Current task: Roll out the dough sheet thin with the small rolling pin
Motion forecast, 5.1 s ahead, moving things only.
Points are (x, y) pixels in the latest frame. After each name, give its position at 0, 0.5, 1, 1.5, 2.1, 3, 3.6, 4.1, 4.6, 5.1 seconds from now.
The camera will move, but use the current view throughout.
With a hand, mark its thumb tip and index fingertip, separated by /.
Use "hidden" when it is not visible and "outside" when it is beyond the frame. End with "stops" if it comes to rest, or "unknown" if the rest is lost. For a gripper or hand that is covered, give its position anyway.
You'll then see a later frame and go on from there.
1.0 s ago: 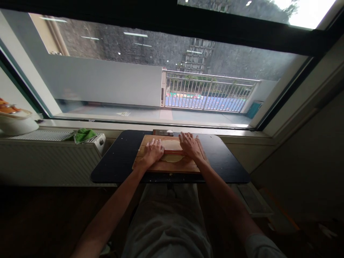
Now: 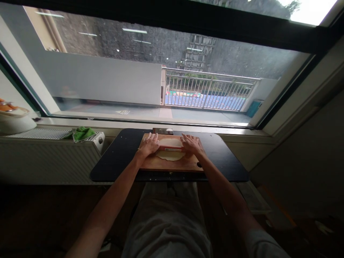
left hand: (158, 140)/(159, 135) (157, 149)/(159, 143) (157, 142)/(158, 137) (158, 142)/(158, 139) (158, 143)/(157, 142) (158, 146)/(155, 141) (162, 143)/(159, 143) (161, 147)/(156, 143) (161, 143)/(156, 139) (160, 140)/(158, 134)
right hand: (182, 137)/(182, 133) (183, 146)/(184, 136) (180, 141)/(181, 134) (181, 150)/(180, 141) (183, 148)/(181, 139) (181, 141)/(178, 136) (181, 153)/(186, 146) (179, 140)/(176, 135) (182, 145)/(179, 138) (172, 160)/(177, 148)

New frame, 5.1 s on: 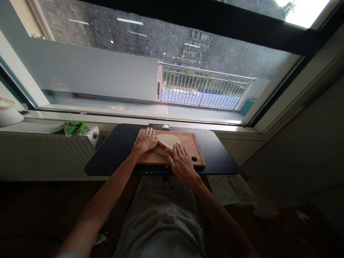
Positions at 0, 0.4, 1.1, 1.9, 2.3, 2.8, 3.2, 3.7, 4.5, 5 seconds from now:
small wooden rolling pin with red label: (164, 147) (165, 145) (163, 145) (162, 143) (160, 141) (162, 140) (162, 138) (162, 142) (163, 146) (165, 144)
left hand: (157, 136)/(154, 130) (156, 139)/(152, 139) unknown
right hand: (168, 155)/(173, 144) (176, 141)/(174, 134) (167, 153)/(168, 142) (169, 147)/(162, 138) (168, 139)/(166, 140) (169, 139)/(165, 137) (171, 130)/(169, 131) (171, 136)/(165, 133) (171, 140)/(170, 131) (171, 145)/(173, 133)

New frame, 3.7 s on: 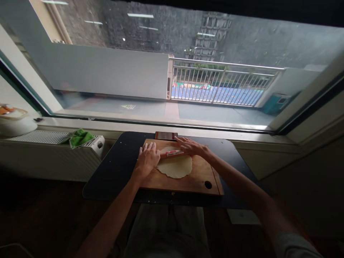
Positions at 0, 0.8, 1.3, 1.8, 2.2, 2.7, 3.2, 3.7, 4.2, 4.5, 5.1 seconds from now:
small wooden rolling pin with red label: (169, 154) (170, 160) (173, 159) (174, 155) (176, 161) (175, 160) (176, 163) (178, 159) (173, 161) (171, 161) (171, 159)
left hand: (157, 149)/(156, 144) (159, 150)/(162, 139) (164, 144)/(166, 132) (174, 139)/(172, 128) (183, 170)/(174, 157) (177, 178)/(177, 158) (201, 185)/(200, 180) (182, 178)/(190, 164) (169, 165)/(171, 150) (163, 155)/(162, 143) (160, 141)/(155, 134)
right hand: (180, 147)/(173, 143) (180, 154)/(179, 142) (179, 161)/(182, 146) (170, 167)/(178, 149) (171, 147)/(165, 138) (163, 151)/(156, 139) (163, 151)/(157, 140) (168, 149)/(163, 139) (177, 149)/(172, 138) (181, 150)/(178, 139) (183, 154)/(183, 144)

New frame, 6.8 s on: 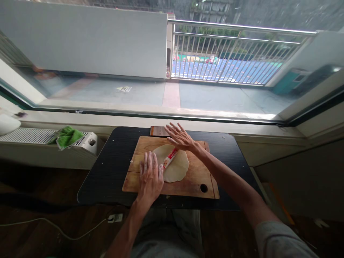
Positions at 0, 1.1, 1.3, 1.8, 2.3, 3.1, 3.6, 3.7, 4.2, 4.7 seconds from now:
small wooden rolling pin with red label: (169, 159) (165, 152) (168, 153) (167, 158) (166, 162) (169, 159) (171, 157) (171, 160) (172, 158) (169, 158)
left hand: (160, 165)/(155, 151) (149, 136)/(140, 131) (154, 134)/(148, 126) (154, 154)/(151, 143) (153, 165)/(144, 152) (159, 142)/(165, 133) (168, 140)/(171, 128) (166, 142)/(169, 128) (167, 140)/(169, 126) (167, 142)/(167, 132)
right hand: (166, 139)/(162, 128) (176, 151)/(176, 138) (176, 155)/(177, 141) (175, 144)/(174, 131) (164, 143)/(160, 132) (179, 157)/(189, 148) (182, 150)/(190, 140) (182, 153)/(189, 141) (181, 152)/(188, 141) (176, 157)/(183, 146)

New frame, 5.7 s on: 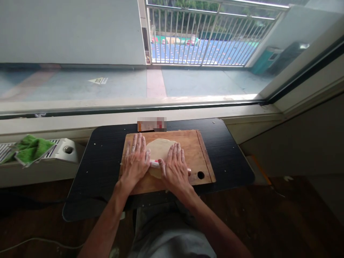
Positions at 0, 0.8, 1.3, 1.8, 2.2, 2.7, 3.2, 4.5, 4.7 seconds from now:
small wooden rolling pin with red label: (158, 165) (164, 153) (162, 158) (156, 161) (156, 156) (184, 123) (185, 139) (164, 149) (163, 150)
round flat dough sheet: (158, 156) (158, 156) (158, 156) (158, 156) (158, 156) (162, 155) (161, 155) (165, 154) (165, 154)
right hand: (159, 163)/(170, 147) (175, 136)/(183, 127) (165, 151)/(172, 139) (161, 169)/(160, 155) (167, 162)/(162, 153) (187, 140)/(186, 135) (178, 150)/(183, 149) (170, 152)/(170, 148) (173, 146)/(171, 141)

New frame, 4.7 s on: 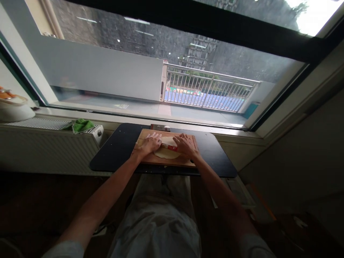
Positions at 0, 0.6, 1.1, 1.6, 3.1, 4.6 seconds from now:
small wooden rolling pin with red label: (167, 146) (169, 152) (167, 158) (167, 156) (169, 152) (170, 154)
left hand: (161, 141)/(162, 136) (164, 148)/(166, 144) (161, 153)/(163, 147) (161, 150)/(161, 146) (158, 143)/(159, 136) (158, 145)/(158, 139)
right hand: (175, 143)/(174, 140) (176, 149)/(174, 139) (172, 155)/(173, 146) (173, 152)/(173, 145) (183, 147)/(182, 140) (184, 148)/(185, 143)

